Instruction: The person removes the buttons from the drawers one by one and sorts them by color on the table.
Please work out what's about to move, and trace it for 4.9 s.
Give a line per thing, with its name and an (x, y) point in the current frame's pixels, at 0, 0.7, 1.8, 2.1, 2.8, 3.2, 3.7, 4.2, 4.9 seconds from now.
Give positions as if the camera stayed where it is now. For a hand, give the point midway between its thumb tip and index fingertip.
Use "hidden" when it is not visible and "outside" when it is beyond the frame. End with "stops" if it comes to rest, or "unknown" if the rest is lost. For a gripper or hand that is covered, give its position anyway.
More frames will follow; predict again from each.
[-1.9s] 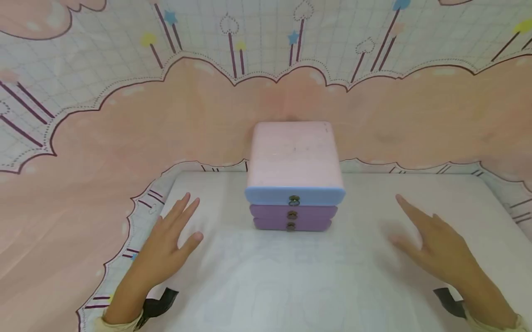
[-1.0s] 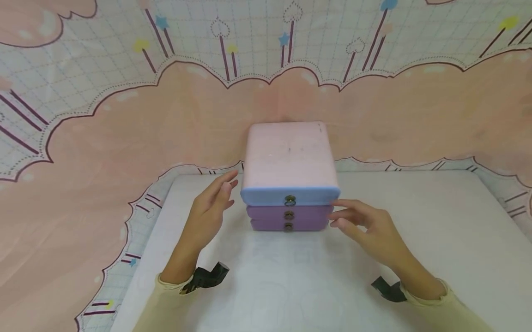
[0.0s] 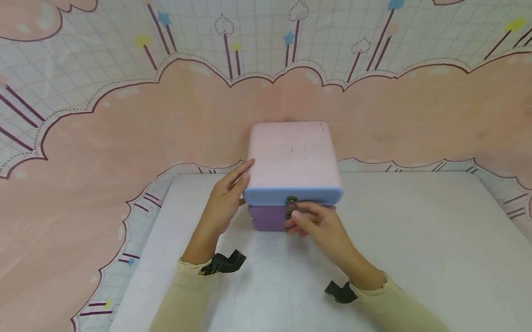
blue plastic drawer: (293, 196) (292, 198) (292, 218) (292, 222) (293, 230) stops
right hand: (285, 212) (283, 213) (288, 242) (287, 248) (292, 267) (293, 274) (292, 280) (302, 280) (322, 227)

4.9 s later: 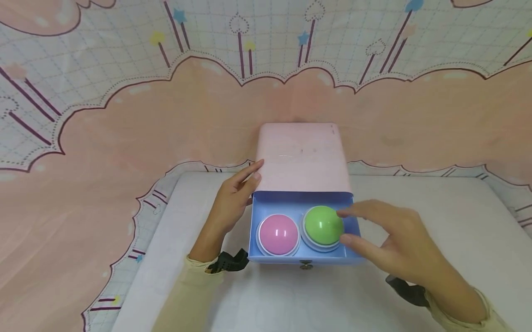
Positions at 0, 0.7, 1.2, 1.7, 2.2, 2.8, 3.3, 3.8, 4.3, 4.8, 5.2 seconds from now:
green dome button: (322, 227) (322, 229) (322, 228) (328, 224) (355, 210) (388, 196) (388, 195) (378, 206) (372, 216) (370, 219) (370, 220)
right hand: (333, 230) (311, 233) (312, 232) (316, 227) (347, 212) (380, 195) (379, 193) (367, 204) (361, 216) stops

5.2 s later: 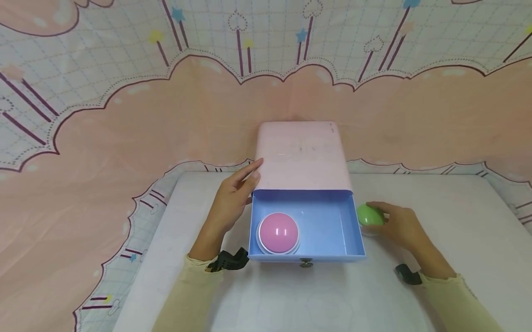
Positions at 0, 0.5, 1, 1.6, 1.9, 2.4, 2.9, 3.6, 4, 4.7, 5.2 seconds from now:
pink dome button: (278, 233) (278, 233) (278, 233) (278, 233) (278, 233) (278, 233) (280, 227) (285, 220) (305, 218) (352, 210) (392, 206)
right hand: (360, 216) (367, 204) (358, 198) (295, 218) (271, 229) (264, 233) (268, 228) (272, 219) (291, 215) (340, 205) (381, 201)

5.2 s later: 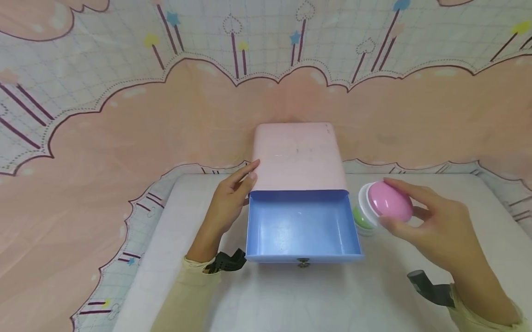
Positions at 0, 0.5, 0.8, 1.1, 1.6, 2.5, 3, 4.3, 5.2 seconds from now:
blue plastic drawer: (303, 228) (303, 228) (303, 228) (303, 228) (303, 228) (303, 228) (303, 228) (302, 228) (300, 211)
pink dome button: (387, 204) (391, 222) (388, 235) (383, 243) (380, 251) (378, 251) stops
right hand: (376, 199) (382, 217) (377, 232) (373, 241) (368, 249) (365, 249) (367, 247) (345, 256) (340, 216)

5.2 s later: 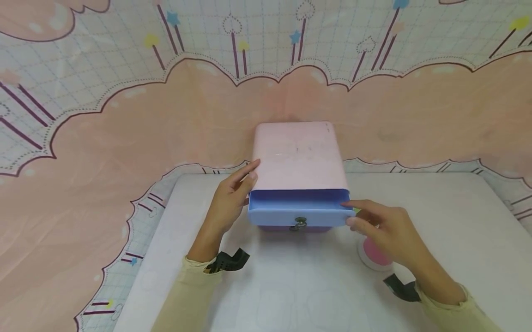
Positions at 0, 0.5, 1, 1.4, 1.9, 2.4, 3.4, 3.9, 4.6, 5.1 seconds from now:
blue plastic drawer: (301, 210) (300, 210) (300, 210) (299, 210) (299, 205) (298, 197) stops
purple plastic drawer: (291, 229) (291, 229) (291, 229) (291, 229) (291, 229) (291, 229) (292, 213) (292, 213) (297, 229) (297, 235)
right hand: (341, 215) (359, 209) (301, 235) (292, 232) (290, 224) (289, 211) (290, 225) (289, 226) (291, 251) (292, 265)

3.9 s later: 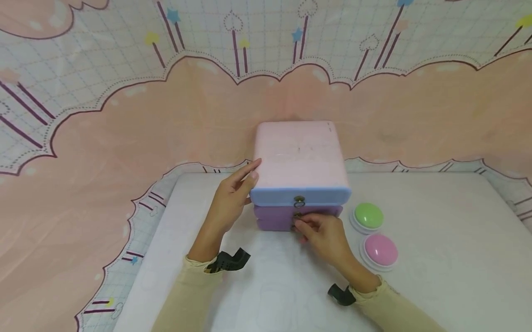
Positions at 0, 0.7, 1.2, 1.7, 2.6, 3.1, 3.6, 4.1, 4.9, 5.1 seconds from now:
purple plastic drawer: (293, 213) (299, 230) (298, 236) stops
pink dome button: hidden (317, 226) (317, 226) (317, 226) (316, 231) (317, 230) (317, 229) (319, 227) (334, 225) (349, 224)
right hand: (290, 225) (292, 251) (292, 265) (294, 269) (319, 228) (312, 232) (311, 230) (311, 229) (330, 223) (345, 222)

